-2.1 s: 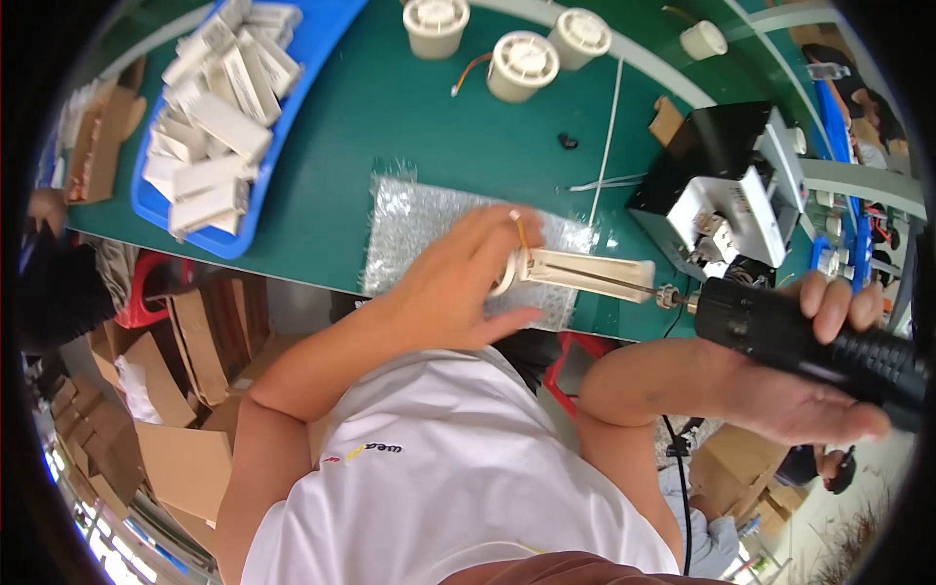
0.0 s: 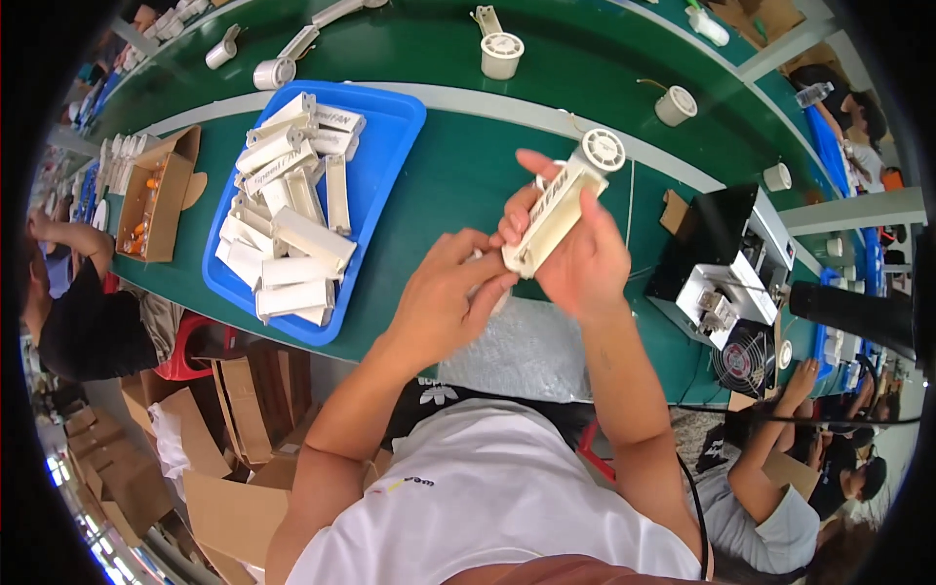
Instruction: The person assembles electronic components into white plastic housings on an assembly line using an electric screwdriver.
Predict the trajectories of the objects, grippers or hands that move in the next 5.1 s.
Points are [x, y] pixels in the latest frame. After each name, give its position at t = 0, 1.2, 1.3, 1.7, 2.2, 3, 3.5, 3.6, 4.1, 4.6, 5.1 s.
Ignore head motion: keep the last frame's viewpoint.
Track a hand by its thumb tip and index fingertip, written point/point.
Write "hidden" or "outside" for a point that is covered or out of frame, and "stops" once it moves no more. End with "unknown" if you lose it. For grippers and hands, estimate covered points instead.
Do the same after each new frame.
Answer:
round white fan head with wire: [490, 290] [479, 325] [479, 325] [483, 317] [489, 303] [489, 303] [506, 332] [500, 344] hidden hidden hidden
white plastic handle shell: [554, 218] [536, 317] [537, 316] [544, 303] [548, 276] [559, 282] [556, 333] [535, 345] [512, 342] [501, 328] [500, 329]
left hand: [509, 280]/[506, 271] [505, 328]/[489, 285] [505, 330]/[490, 288] [506, 324]/[494, 281] [525, 317]/[495, 247] [529, 319]/[512, 261] [527, 344]/[535, 277] [514, 352]/[530, 283] [522, 340]/[530, 293] [512, 337]/[523, 299] [512, 336]/[524, 299]
right hand: [596, 186]/[521, 160] [500, 340]/[500, 291] [495, 335]/[497, 287] [500, 311]/[502, 276] [512, 313]/[516, 279] [518, 308]/[518, 281] [528, 344]/[525, 305] [520, 354]/[510, 312] [516, 344]/[501, 311] [517, 315]/[507, 293] [518, 312]/[508, 291]

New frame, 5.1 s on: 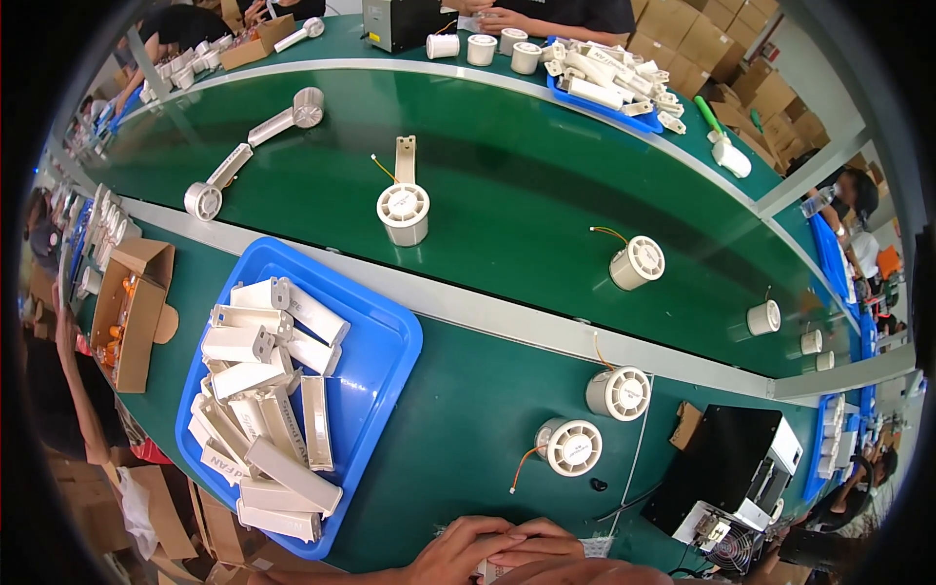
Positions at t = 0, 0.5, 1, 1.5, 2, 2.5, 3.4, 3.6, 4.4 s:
white plastic handle shell: [493, 570] [494, 571] [496, 571] [498, 575] [496, 574] [523, 546] [515, 568] [497, 575] [553, 552]
left hand: [503, 559]/[519, 533] [502, 561]/[516, 534] [501, 562]/[518, 536] [507, 565]/[522, 536] [508, 559]/[522, 531] [522, 563]/[532, 516] [525, 573]/[547, 542] [527, 569]/[550, 536] [538, 575]/[548, 540]
right hand: [513, 567]/[505, 548] [510, 556]/[502, 538] [508, 561]/[500, 543] [516, 578]/[501, 557] [512, 578]/[493, 549] [509, 558]/[510, 533] outside/[539, 571] outside/[539, 571] [534, 577]/[554, 557]

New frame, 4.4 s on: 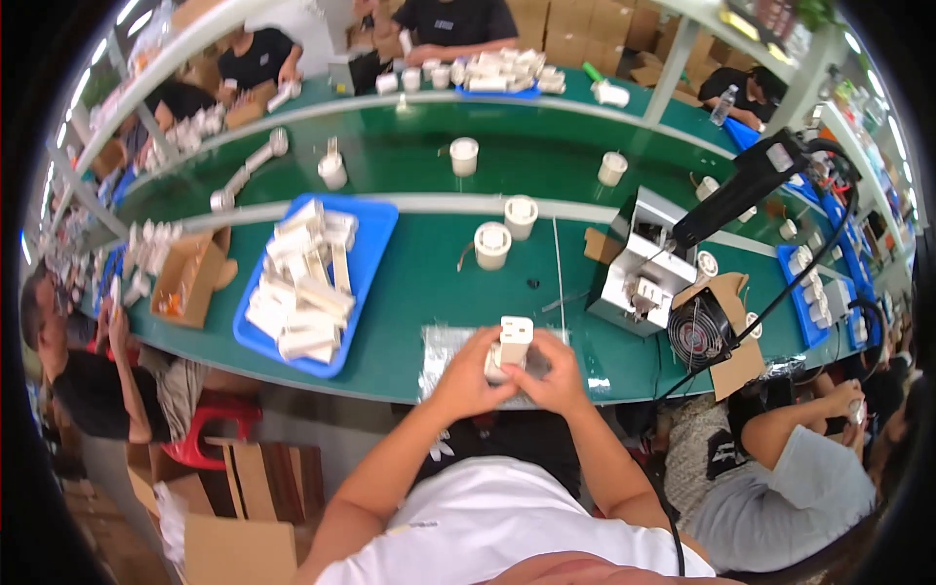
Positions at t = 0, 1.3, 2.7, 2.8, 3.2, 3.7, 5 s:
round white fan head with wire: [499, 366] [486, 363] [509, 359] [511, 359] [515, 356] [516, 358] [505, 355]
white plastic handle shell: [515, 339] [518, 355] [541, 343] [540, 340] [552, 341] [551, 341] [537, 342]
black electric screwdriver: [739, 190] [739, 190] [731, 228] [726, 251] [674, 262] [655, 285] [718, 229]
left hand: [517, 382]/[508, 329] [506, 377]/[503, 350] [500, 334]/[502, 334] [497, 333]/[500, 334] [505, 331]/[505, 336] [509, 333]/[506, 337] [499, 331]/[519, 328]
right hand: [507, 368]/[515, 340] [505, 374]/[504, 344] [787, 194]/[778, 167] [787, 216]/[758, 188] [773, 264]/[715, 200] [744, 309]/[667, 214] [767, 174]/[763, 170]

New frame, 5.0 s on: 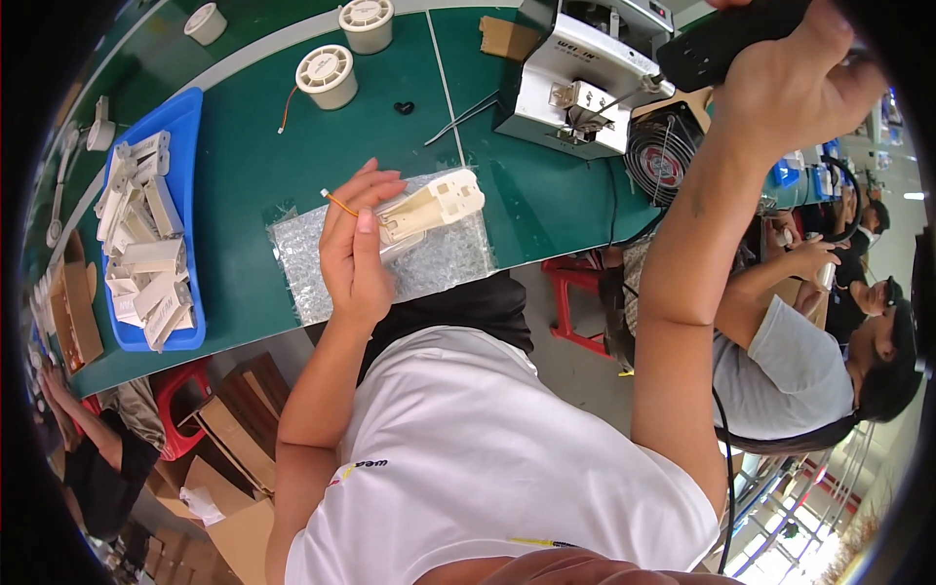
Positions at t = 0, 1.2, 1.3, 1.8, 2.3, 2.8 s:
round white fan head with wire: [386, 240] [400, 239] [405, 240] [399, 236] [408, 238] [396, 235]
white plastic handle shell: [430, 206] [437, 197] [445, 201] [446, 205] [446, 212] [412, 200]
black electric screwdriver: [739, 39] [756, 132] [752, 171] [699, 103] [715, 79] [784, 90]

